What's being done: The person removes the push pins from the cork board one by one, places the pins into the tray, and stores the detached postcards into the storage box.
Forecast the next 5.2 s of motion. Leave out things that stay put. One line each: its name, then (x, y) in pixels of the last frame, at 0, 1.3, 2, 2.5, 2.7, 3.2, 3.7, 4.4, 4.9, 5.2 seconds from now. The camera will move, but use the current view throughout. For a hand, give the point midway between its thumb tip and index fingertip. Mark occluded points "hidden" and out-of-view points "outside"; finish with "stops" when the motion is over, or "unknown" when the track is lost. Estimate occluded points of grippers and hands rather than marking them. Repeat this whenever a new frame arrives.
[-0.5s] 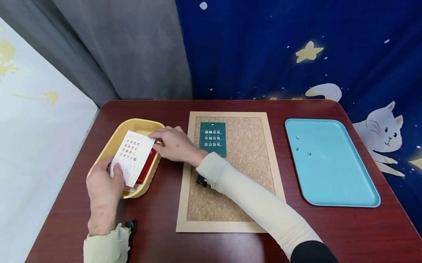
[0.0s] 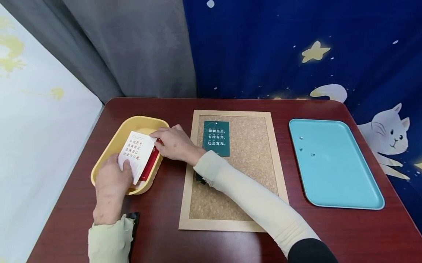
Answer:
left hand: (116, 159) (122, 158) (135, 148) (159, 148) (168, 150) (185, 153) (194, 155) (200, 153) stops
right hand: (148, 139) (149, 137) (170, 129) (182, 130) (186, 129) (198, 126) (207, 124) (212, 123) stops

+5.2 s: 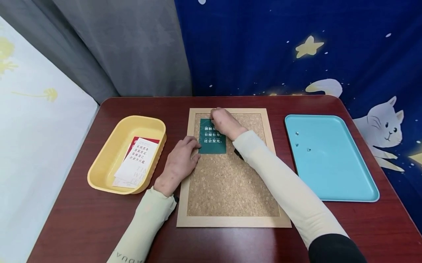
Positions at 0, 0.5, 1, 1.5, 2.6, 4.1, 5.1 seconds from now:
small metal push pin: (212, 121) (212, 120) (212, 120) (212, 120) (210, 119) (233, 117) (277, 122)
right hand: (207, 120) (208, 119) (207, 121) (209, 122) (206, 118) (234, 115) (278, 120)

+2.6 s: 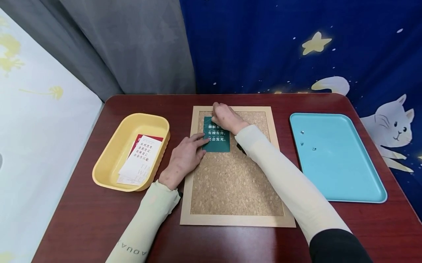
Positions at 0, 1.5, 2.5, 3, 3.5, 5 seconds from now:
small metal push pin: (214, 117) (238, 115) (282, 120) (298, 126) (302, 131) (302, 132)
right hand: (210, 116) (238, 113) (283, 118) (296, 125) (300, 128) (241, 122)

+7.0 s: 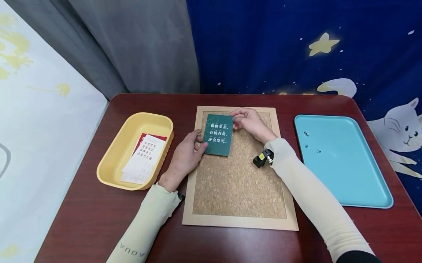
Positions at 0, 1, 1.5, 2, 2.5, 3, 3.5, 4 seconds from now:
green postcard with white text: (218, 134) (193, 129) (177, 130) (161, 133) (153, 138) (150, 140) (146, 141) (139, 141)
left hand: (200, 137) (170, 136) (153, 138) (137, 142) (127, 148) (124, 150) (121, 151) (114, 151)
right hand: (228, 116) (208, 112) (194, 113) (178, 116) (169, 124) (166, 126) (161, 125) (154, 124)

